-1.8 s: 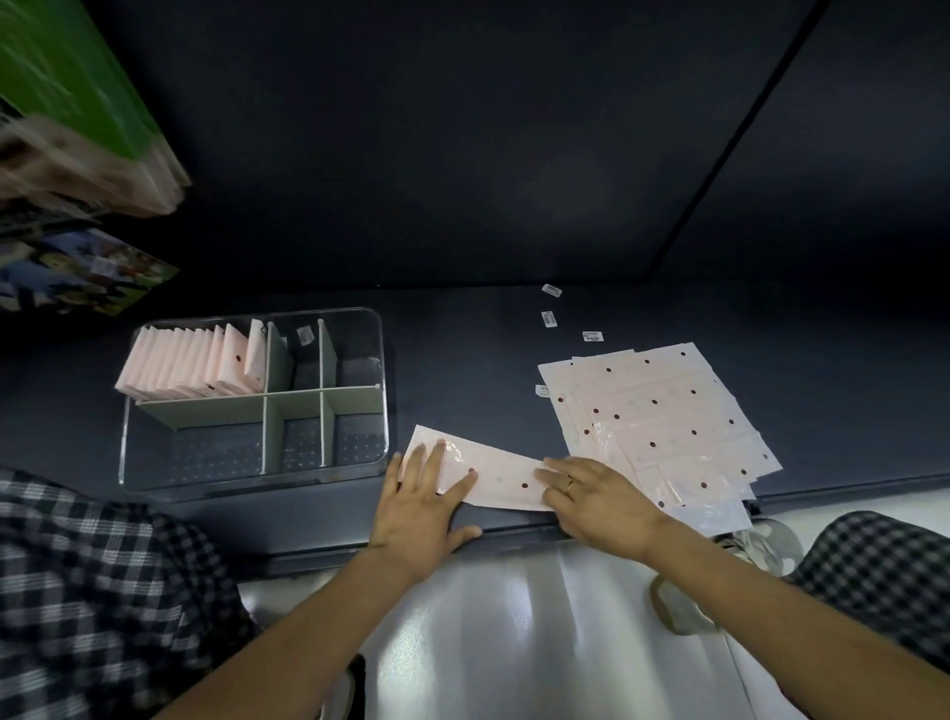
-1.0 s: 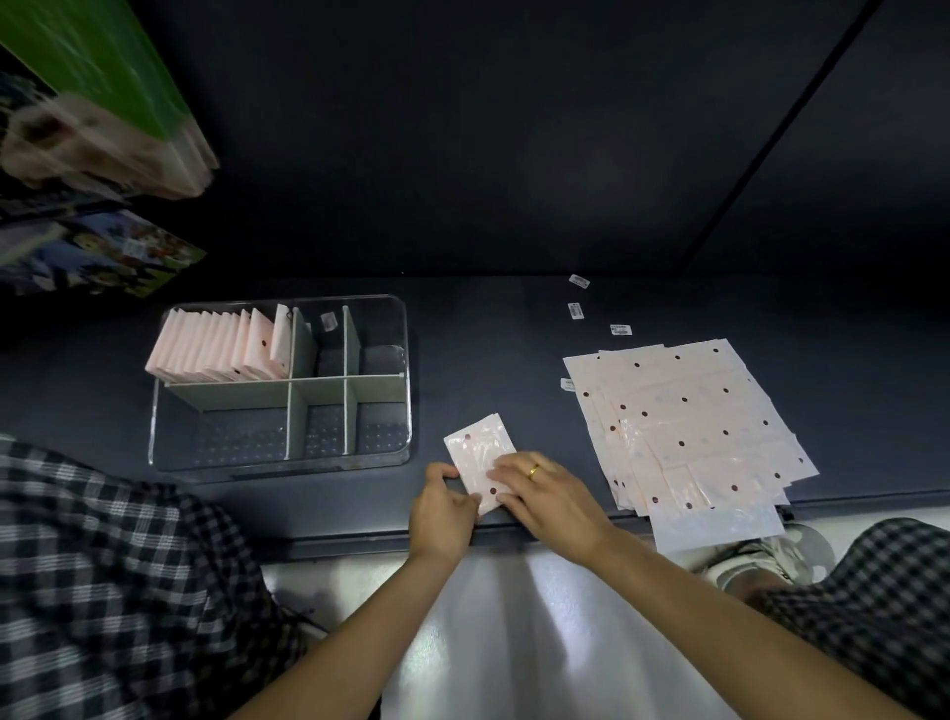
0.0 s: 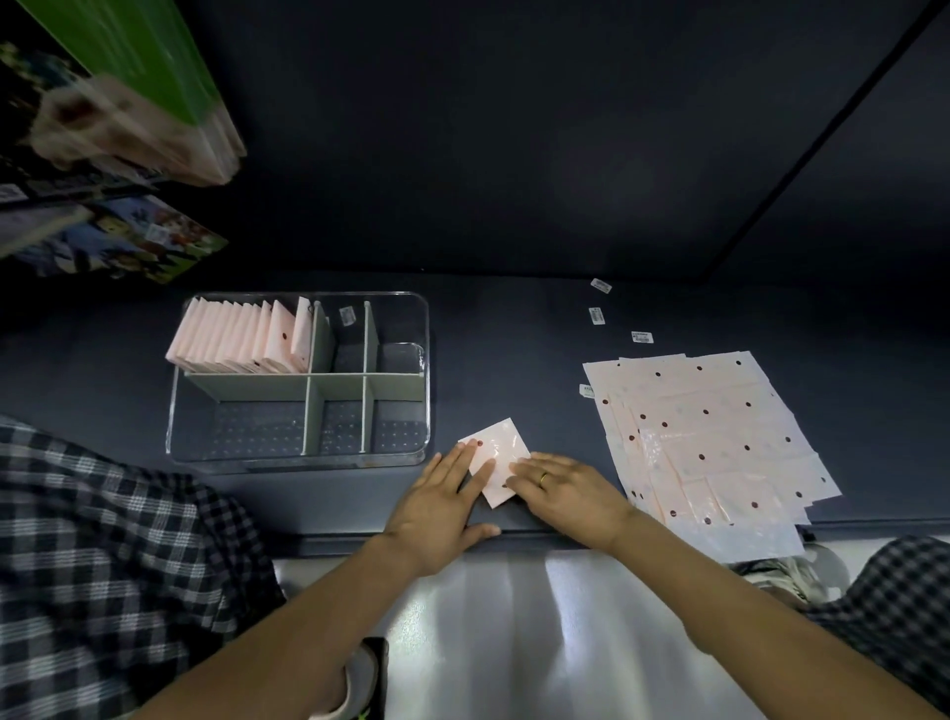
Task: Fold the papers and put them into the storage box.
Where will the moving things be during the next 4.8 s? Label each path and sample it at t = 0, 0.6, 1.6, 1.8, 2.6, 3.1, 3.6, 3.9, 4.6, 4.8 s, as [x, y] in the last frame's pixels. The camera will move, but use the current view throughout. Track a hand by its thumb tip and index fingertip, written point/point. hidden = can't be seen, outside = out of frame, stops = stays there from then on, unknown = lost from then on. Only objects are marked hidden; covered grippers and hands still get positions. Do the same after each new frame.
pink dotted paper: [496, 459] [393, 397] [305, 324] [300, 307] [300, 331] stops
pink dotted paper: hidden hidden hidden hidden hidden [705, 486] [715, 475] [555, 439] [548, 438] [534, 440]
left hand: [499, 520]/[492, 451] [369, 391]/[361, 401] [263, 347]/[278, 345] [281, 356]/[293, 342] [371, 341]/[381, 314] [509, 501]/[519, 466] [537, 497]/[551, 450] [554, 496]/[560, 480] [511, 447]/[498, 404] [537, 496]/[534, 444]
right hand: [539, 511]/[519, 490] [401, 380]/[387, 377] [304, 300]/[318, 310] [281, 304]/[305, 338] [470, 356]/[470, 362] [714, 503]/[723, 479] [663, 452]/[653, 449] [544, 481]/[548, 482] [586, 429]/[617, 442] [579, 424]/[606, 437]

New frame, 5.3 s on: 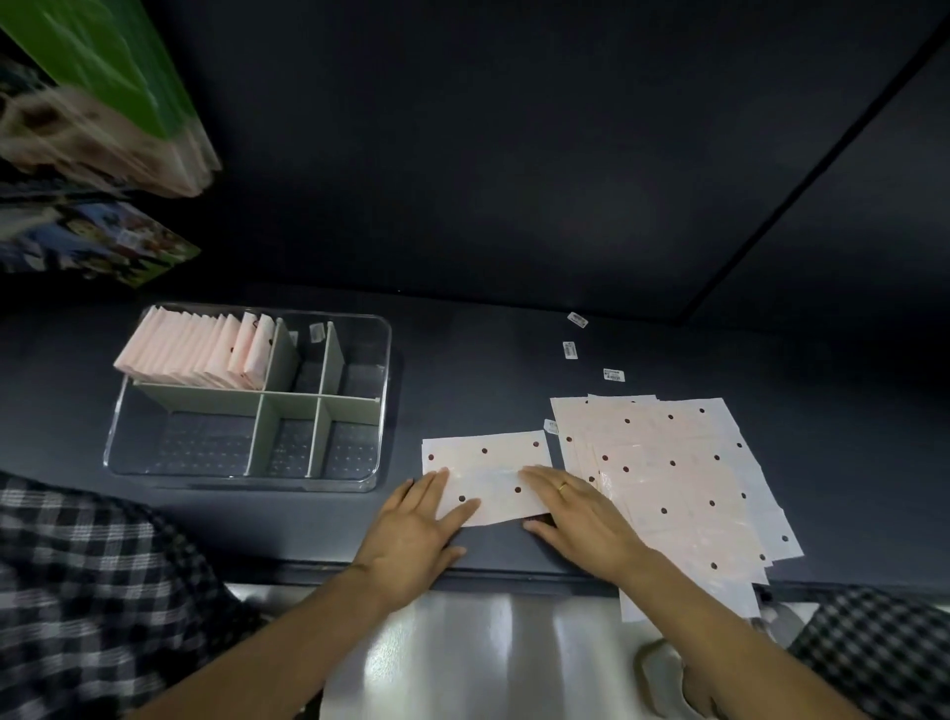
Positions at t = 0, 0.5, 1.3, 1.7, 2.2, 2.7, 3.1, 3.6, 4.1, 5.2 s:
pink dotted paper: [487, 477] [494, 451] [495, 463] [500, 491] [502, 470] [506, 468] [505, 482] [497, 484] [466, 494] [265, 422]
left hand: [457, 579]/[465, 522] [466, 492]/[471, 440] [487, 538]/[474, 492] [476, 536]/[481, 519] [483, 481]/[476, 494] [515, 540]/[510, 472] [527, 560]/[532, 490] [504, 550]/[500, 502] [448, 517]/[443, 476] [249, 432]/[270, 435]
right hand: [526, 515]/[519, 466] [524, 446]/[531, 433] [532, 491]/[557, 467] [519, 538]/[548, 491] [510, 486]/[515, 489] [514, 478]/[524, 477] [497, 450]/[485, 439] [497, 468]/[481, 450] [471, 500]/[480, 491] [273, 444]/[271, 457]

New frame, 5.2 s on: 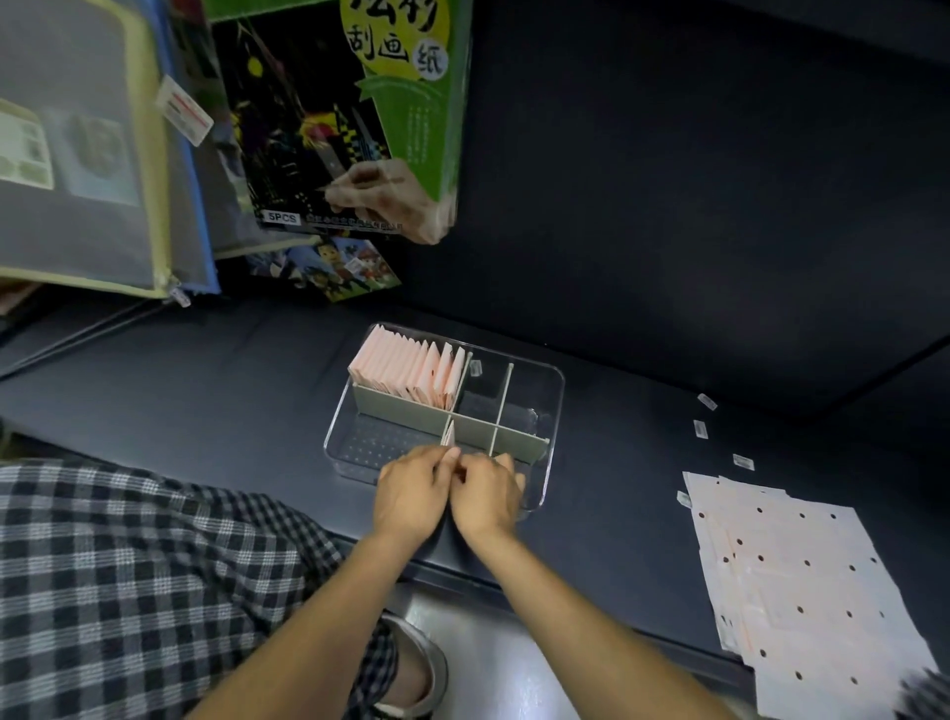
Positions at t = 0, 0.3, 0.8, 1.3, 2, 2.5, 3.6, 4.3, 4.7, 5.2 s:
pink dotted paper: [450, 439] [448, 440] [458, 458] stops
pink dotted paper: hidden hidden [799, 632] [805, 635] [672, 558] [647, 557] [671, 541] [722, 553] [716, 608] [676, 524]
left hand: [448, 446]/[455, 452] [448, 455]/[447, 455] [617, 556]/[612, 544] [648, 607]/[661, 567] [611, 544]/[595, 565] [630, 638]/[635, 588] [630, 515]/[634, 507] [625, 520]/[666, 517] [716, 577]/[718, 587] [671, 518]/[680, 521]
right hand: [459, 461]/[450, 471] [548, 491]/[543, 480] [777, 646]/[800, 620] [764, 608]/[758, 606] [743, 574]/[751, 593] [688, 568]/[700, 547] [719, 533]/[711, 528] [798, 517]/[774, 530] [746, 563]/[745, 534] [711, 513]/[731, 484]

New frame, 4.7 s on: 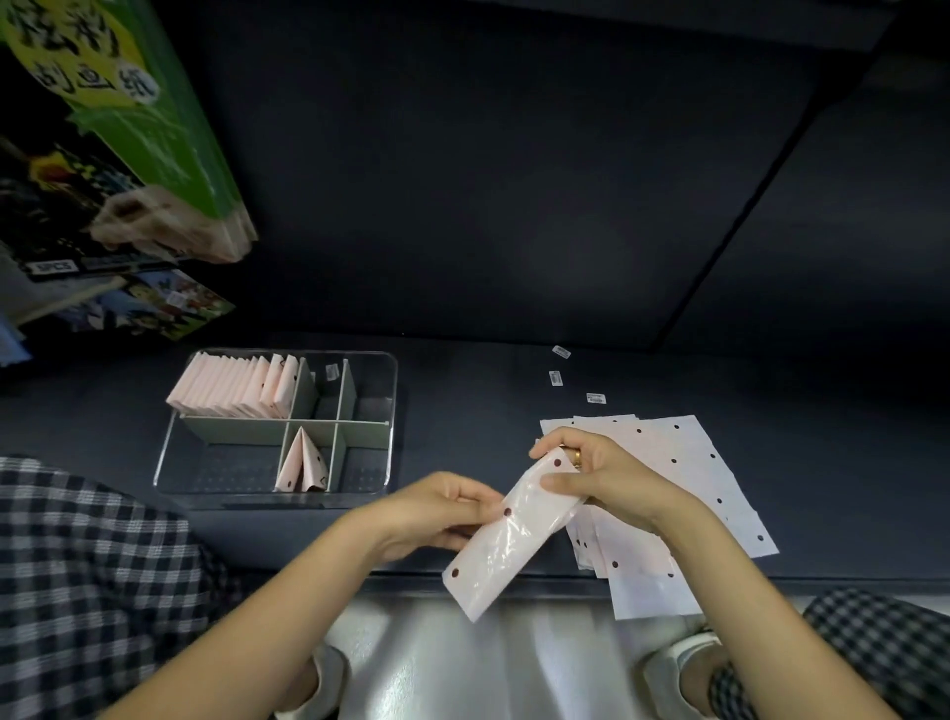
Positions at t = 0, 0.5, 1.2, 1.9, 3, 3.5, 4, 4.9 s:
pink dotted paper: [301, 462] [301, 462] [301, 462] [301, 462] [289, 447] [289, 447] [287, 453] [288, 458]
pink dotted paper: [514, 531] [485, 467] [496, 474] [456, 451] [308, 449] [307, 453] [300, 460] [311, 461]
left hand: [507, 504]/[519, 513] [477, 463]/[485, 463] [478, 463]/[486, 447] [442, 440]/[446, 440] [285, 476]/[287, 455] [281, 462]/[287, 447] [292, 473]/[292, 449] [474, 558]/[484, 529]
right hand: [538, 485]/[529, 459] [503, 449]/[540, 419] [507, 459]/[503, 440] [470, 440]/[459, 437] [324, 436]/[328, 445] [309, 453]/[308, 467] [387, 463]/[372, 459] [642, 537]/[640, 538]

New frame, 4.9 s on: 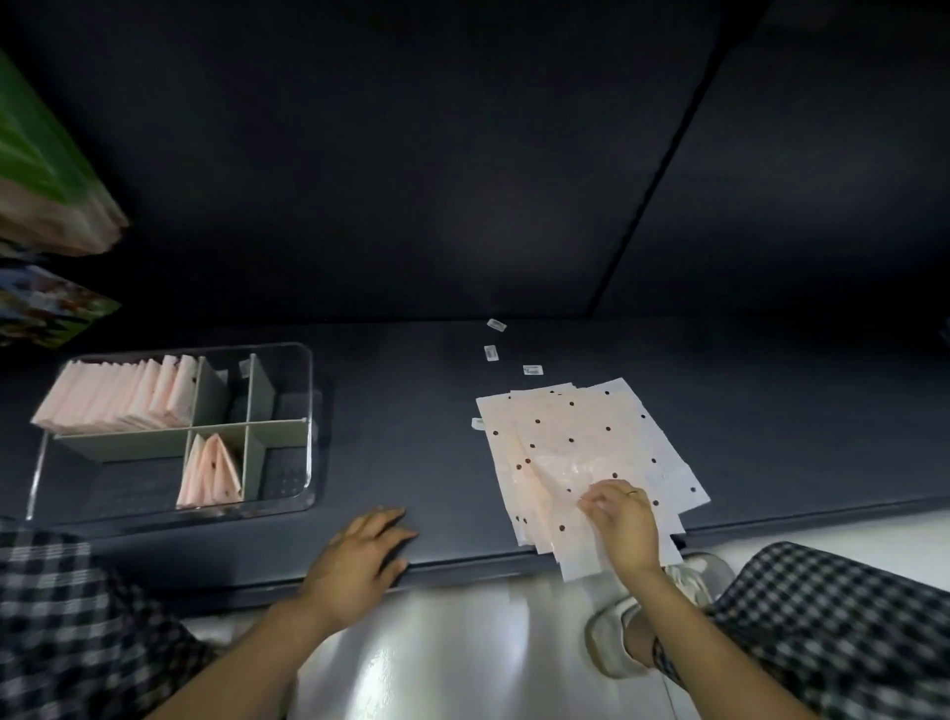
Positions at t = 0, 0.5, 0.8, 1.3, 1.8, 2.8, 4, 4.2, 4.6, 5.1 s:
pink dotted paper: [594, 505] [498, 500] [509, 498] [496, 502] [481, 492] [484, 500] [480, 486] [480, 486] [486, 481] [432, 438]
left hand: [411, 549]/[421, 518] [456, 564]/[463, 538] [454, 557]/[458, 506] [458, 634]/[468, 546] [425, 506]/[407, 456] [461, 581]/[452, 544] [498, 544]/[488, 483] [501, 545]/[494, 487] [479, 516]/[475, 495] [429, 427]/[447, 433]
right hand: [582, 505]/[580, 506] [520, 499]/[538, 462] [578, 503]/[590, 482] [551, 516]/[539, 462] [518, 475]/[534, 492] [520, 540]/[513, 492] [523, 467]/[535, 456] [525, 480]/[543, 459] [506, 456]/[524, 440] [452, 434]/[444, 441]

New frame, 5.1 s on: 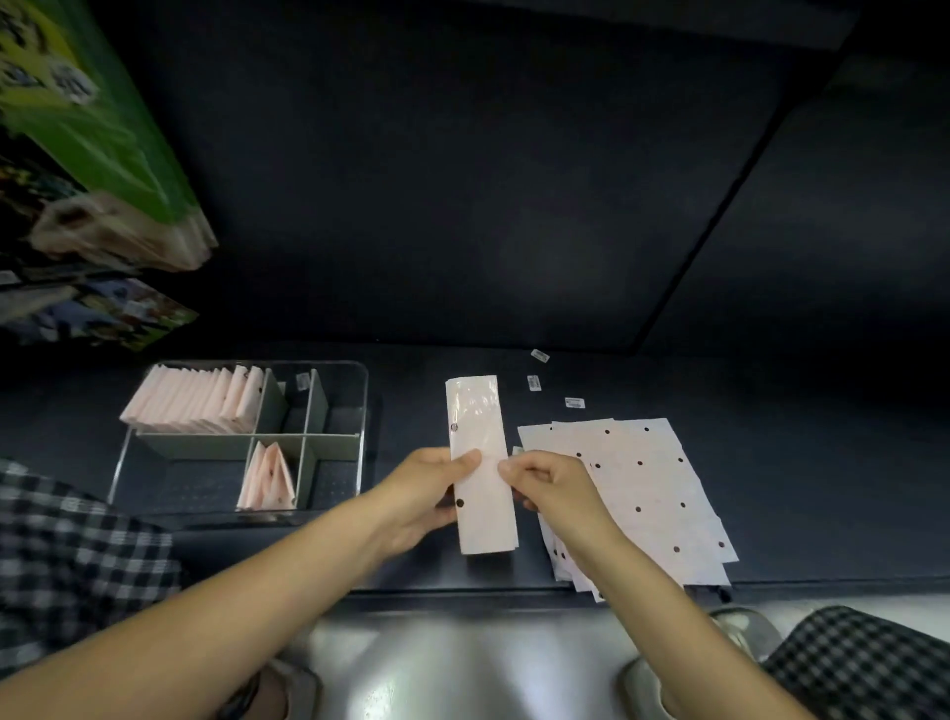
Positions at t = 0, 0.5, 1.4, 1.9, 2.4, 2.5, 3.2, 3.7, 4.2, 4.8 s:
pink dotted paper: [278, 477] [278, 477] [278, 477] [278, 477] [270, 455] [272, 456] [263, 456] [264, 466] [266, 475] [266, 475]
pink dotted paper: [481, 465] [454, 465] [386, 505] [366, 496] [351, 485] [346, 485] [282, 469] [266, 454] [282, 477] [282, 477]
pink dotted paper: hidden hidden hidden hidden hidden hidden hidden hidden [625, 519] [578, 501]
left hand: [479, 454]/[495, 461] [427, 465]/[439, 459] [354, 457]/[365, 463] [349, 492]/[345, 490] [281, 465]/[289, 458] [283, 464]/[288, 461] [253, 468]/[267, 463] [259, 466]/[265, 461] [435, 543]/[444, 524] [470, 563]/[485, 498]
right hand: [501, 462]/[492, 469] [469, 460]/[465, 459] [418, 457]/[386, 460] [373, 460]/[364, 472] [362, 493]/[345, 506] [357, 493]/[341, 506] [284, 470]/[295, 476] [334, 470]/[333, 469] [614, 549]/[637, 529] [530, 512]/[531, 519]

